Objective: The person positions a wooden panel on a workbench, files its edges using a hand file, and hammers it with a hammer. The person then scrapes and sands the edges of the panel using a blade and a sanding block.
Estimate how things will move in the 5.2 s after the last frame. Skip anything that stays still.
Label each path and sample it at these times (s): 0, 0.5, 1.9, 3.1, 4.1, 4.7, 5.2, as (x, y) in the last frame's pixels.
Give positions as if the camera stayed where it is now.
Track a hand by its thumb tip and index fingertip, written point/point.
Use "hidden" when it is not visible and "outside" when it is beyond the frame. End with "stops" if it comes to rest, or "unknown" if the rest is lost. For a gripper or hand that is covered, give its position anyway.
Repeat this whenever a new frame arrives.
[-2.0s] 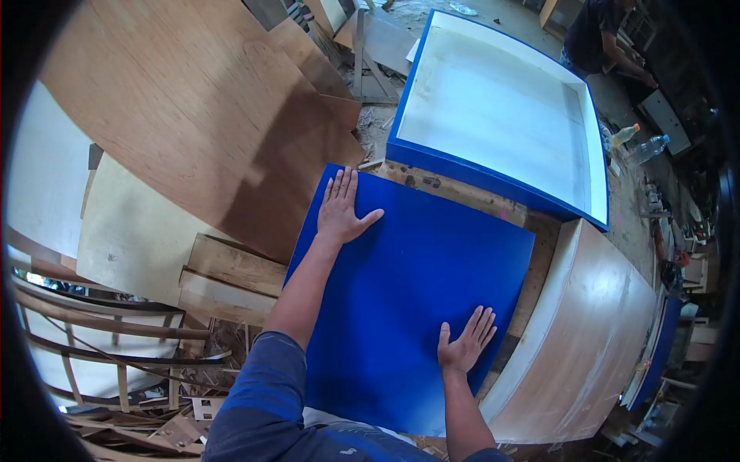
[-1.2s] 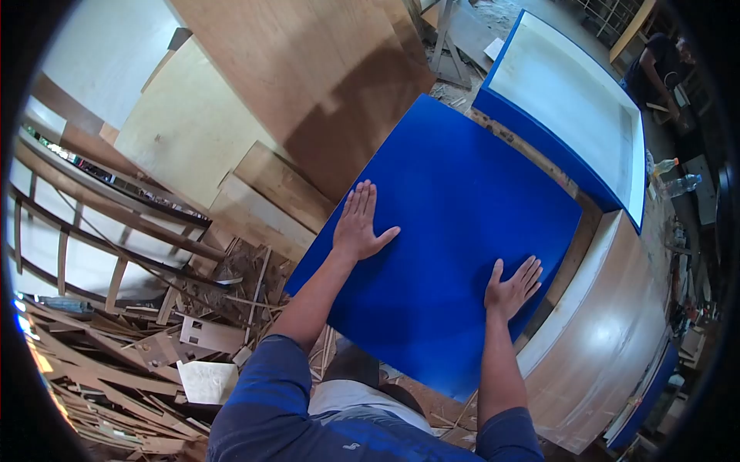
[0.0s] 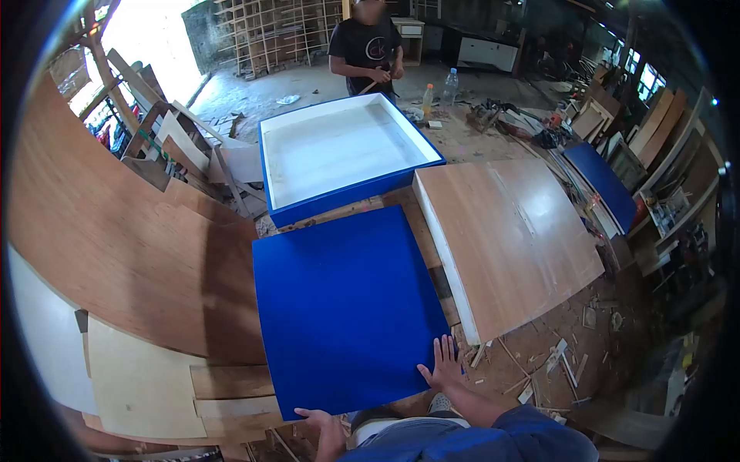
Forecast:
left hand: (295, 406)/(314, 411) (303, 398)/(310, 401) (604, 272)/(601, 271) (598, 273)/(587, 277) (593, 283)/(583, 294) (593, 277)/(582, 279) (600, 287)/(586, 293)
right hand: (421, 366)/(439, 340) (439, 383)/(446, 354) (603, 347)/(600, 352) (602, 232)/(598, 234) (540, 154)/(536, 158) (540, 155)/(535, 158) (550, 161)/(552, 168)

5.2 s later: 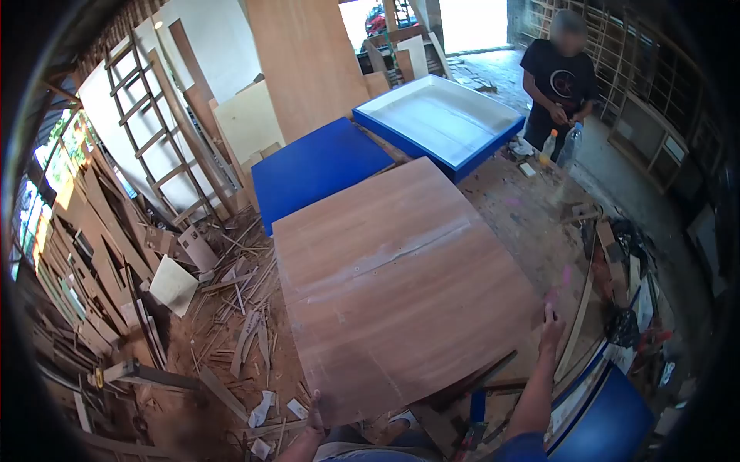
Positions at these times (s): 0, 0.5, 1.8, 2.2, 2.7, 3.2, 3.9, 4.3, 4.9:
wood-grain panel with white and blue sides: (399, 283) (364, 309) (301, 327) (314, 323) (323, 323) (377, 316) (371, 307) (377, 315) (372, 313)
left hand: (316, 392)/(329, 386) (263, 388)/(280, 387) (198, 326)/(212, 330) (205, 323)/(221, 333) (209, 298)/(227, 312) (245, 261)/(263, 275) (263, 243)/(279, 255) (241, 255)/(259, 264) (250, 250)/(268, 262)
right hand: (550, 304)/(544, 316) (524, 371)/(524, 378) (415, 414)/(407, 403) unknown

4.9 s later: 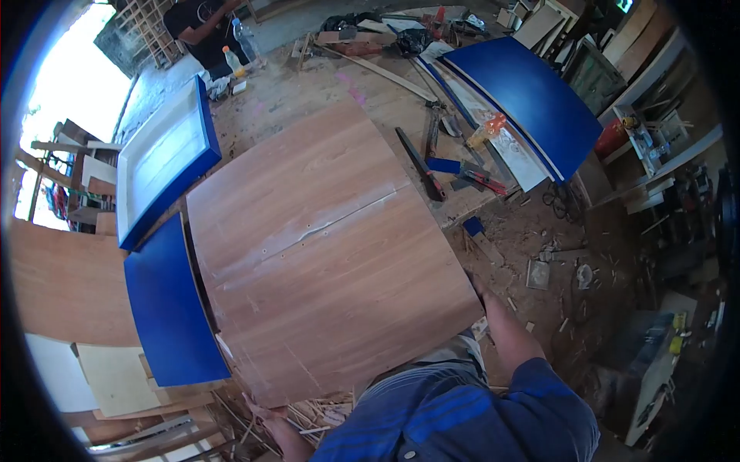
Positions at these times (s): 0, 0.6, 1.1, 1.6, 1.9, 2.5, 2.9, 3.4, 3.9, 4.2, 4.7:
wood-grain panel with white and blue sides: (324, 248) (317, 253) (331, 265) (346, 277) (344, 281) (343, 280) (345, 281) (341, 272) (343, 269) (336, 268) (336, 259)
hand file with red and black handle: (419, 164) (425, 162) (474, 241) (497, 298) (500, 308) (481, 315) (477, 312) (491, 311) (466, 282) (481, 285) (461, 271)
left hand: (242, 395)/(257, 377) (380, 369)/(376, 363) (486, 309)/(452, 319) (481, 318)/(450, 320) (471, 325)/(454, 316) (469, 320)/(454, 315) (470, 325)/(457, 314) (479, 314)/(457, 313) (480, 308)/(457, 312) (479, 309)/(455, 312) (476, 310)/(461, 309)
right hand: (458, 263)/(444, 271) (434, 184)/(441, 173) (497, 240)/(496, 246) (515, 280)/(518, 277) (516, 289)/(518, 283) (498, 297)/(505, 289) (494, 294)/(500, 287) (508, 291)/(512, 284) (484, 269)/(489, 266) (498, 270)/(504, 266) (480, 257)/(484, 255)

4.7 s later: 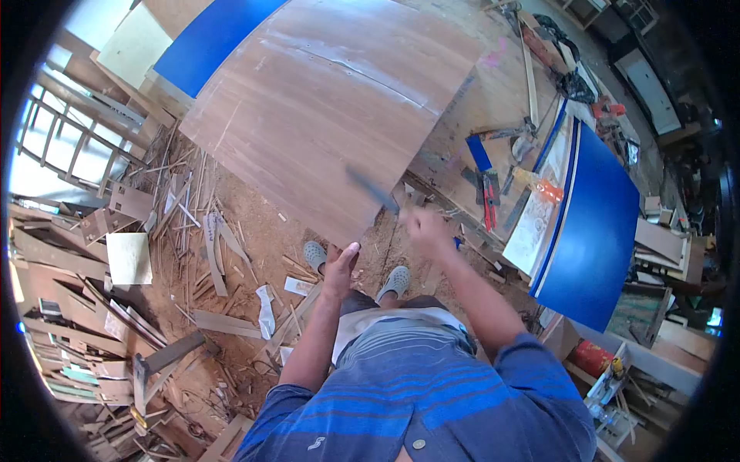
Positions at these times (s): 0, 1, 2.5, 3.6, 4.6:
hand file with red and black handle: (379, 194) (438, 102) (478, 38) (504, 83) (485, 83)
ball-peen hammer: (503, 133) (503, 133) (503, 133) (503, 133) (512, 101)
left hand: (352, 246)/(348, 235) (407, 244)/(392, 204) (453, 137)/(448, 96) (475, 97)/(475, 66) (450, 130)/(446, 106)
right hand: (406, 214)/(413, 223) (451, 118)/(453, 136) (486, 55)/(486, 72) (493, 108)/(505, 97) (518, 108)/(528, 87)

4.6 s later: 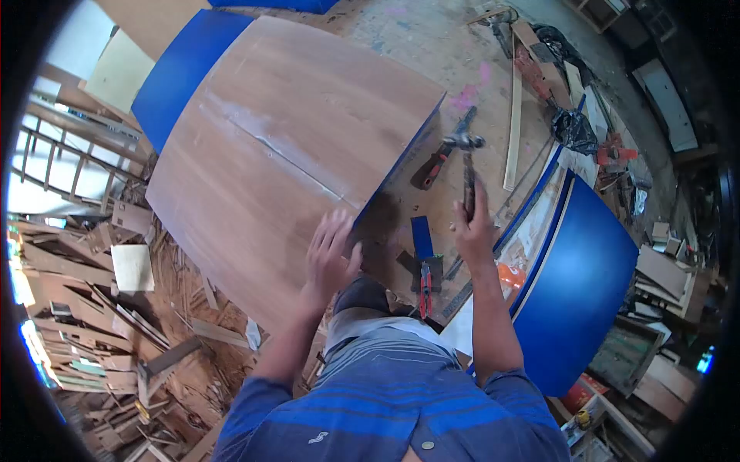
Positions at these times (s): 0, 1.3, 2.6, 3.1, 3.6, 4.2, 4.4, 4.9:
ball-peen hammer: (468, 176) (421, 155) (441, 94) (398, 62) (418, 61) (445, 124) (422, 89) (400, 63)
left hand: (356, 245)/(350, 218) (384, 189)/(364, 140) (400, 145)/(413, 121) (402, 147)/(408, 130) (404, 134)/(401, 105) (388, 78)/(378, 53) (334, 82)/(321, 56) (319, 86)/(298, 59)
right hand: (459, 206)/(480, 174) (429, 187)/(424, 152) (440, 108)/(442, 85) (400, 71)/(395, 48) (411, 69)/(416, 44) (433, 134)/(445, 113) (418, 102)/(430, 93) (396, 79)/(397, 55)

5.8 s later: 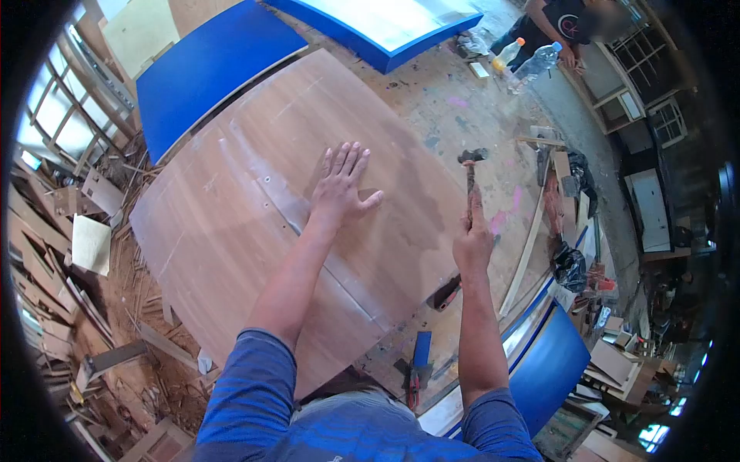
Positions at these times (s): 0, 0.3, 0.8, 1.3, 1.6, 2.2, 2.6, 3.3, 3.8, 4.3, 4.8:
wood-grain panel with white and blue sides: (295, 217) (295, 217) (295, 217) (295, 217) (295, 217) (295, 217) (295, 217) (304, 223) (309, 217) (309, 222) (309, 225)
ball-peen hammer: (471, 185) (423, 230) (362, 273) (381, 303) (383, 309) (357, 342) (347, 398) (222, 371) (202, 358) (198, 360) (172, 330)
left hand: (379, 193)/(364, 149) (369, 221)/(349, 180) (313, 271)/(281, 231) (348, 300)/(330, 260) (327, 335)/(305, 297) unknown
right hand: (465, 217)/(476, 190) (422, 253)/(433, 225) (371, 299)/(370, 268) (388, 325)/(388, 300) (389, 331)/(390, 306) (366, 361)/(365, 340) (353, 413)/(355, 396) (241, 388)/(221, 371) (222, 374)/(202, 358) (215, 378)/(193, 362) (191, 348)/(168, 330)

